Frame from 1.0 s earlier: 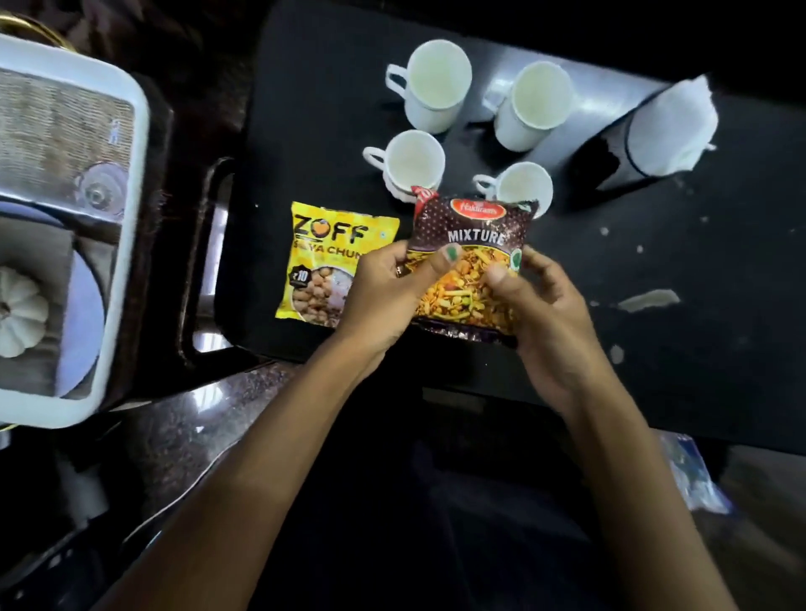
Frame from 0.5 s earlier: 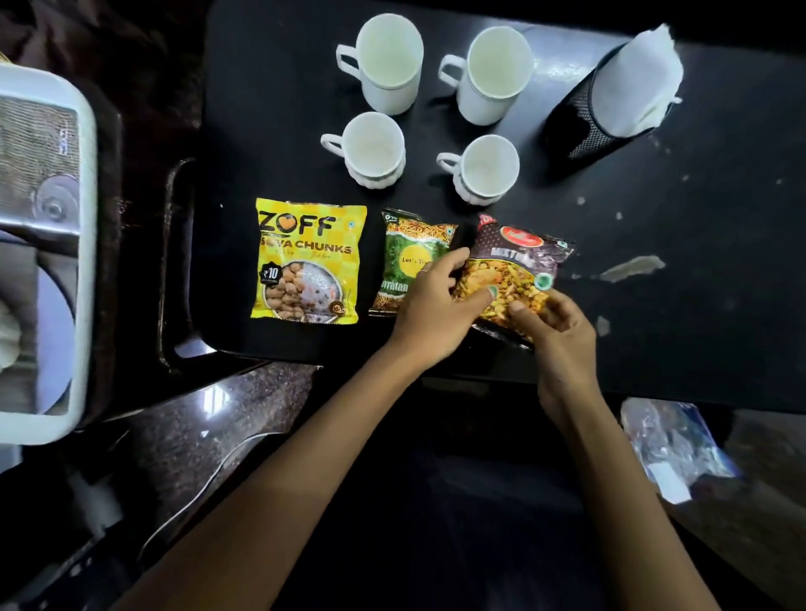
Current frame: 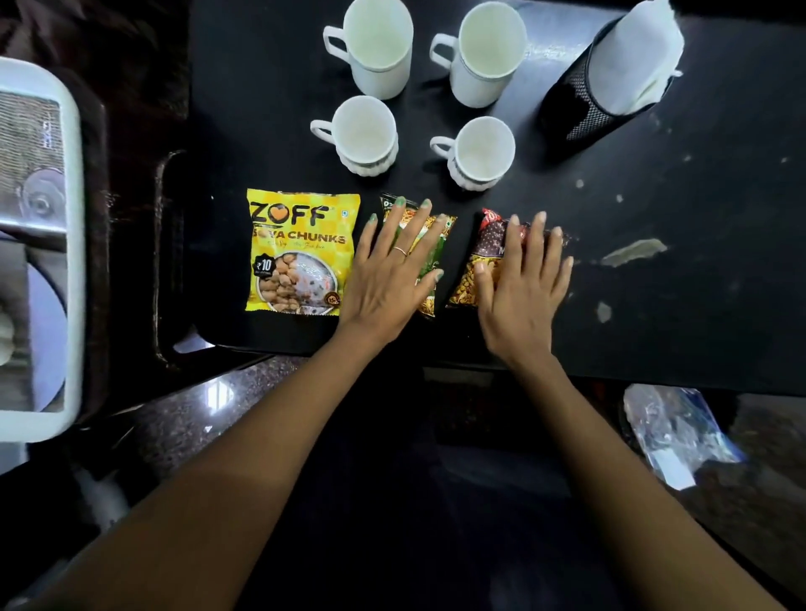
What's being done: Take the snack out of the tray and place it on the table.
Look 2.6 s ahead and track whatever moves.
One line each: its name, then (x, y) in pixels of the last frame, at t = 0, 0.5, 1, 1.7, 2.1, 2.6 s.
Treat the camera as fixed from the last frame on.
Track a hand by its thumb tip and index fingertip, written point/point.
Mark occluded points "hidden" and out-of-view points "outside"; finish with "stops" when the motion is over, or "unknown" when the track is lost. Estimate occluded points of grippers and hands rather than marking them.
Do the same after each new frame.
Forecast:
left hand: (434, 269)/(437, 216) (432, 266)/(424, 211) (426, 265)/(403, 205) (345, 250)/(321, 202) (423, 283)/(413, 228) (427, 282)/(421, 228)
right hand: (482, 262)/(517, 218) (450, 268)/(481, 220) (445, 260)/(483, 211) (370, 285)/(393, 227) (432, 276)/(469, 228) (449, 278)/(481, 232)

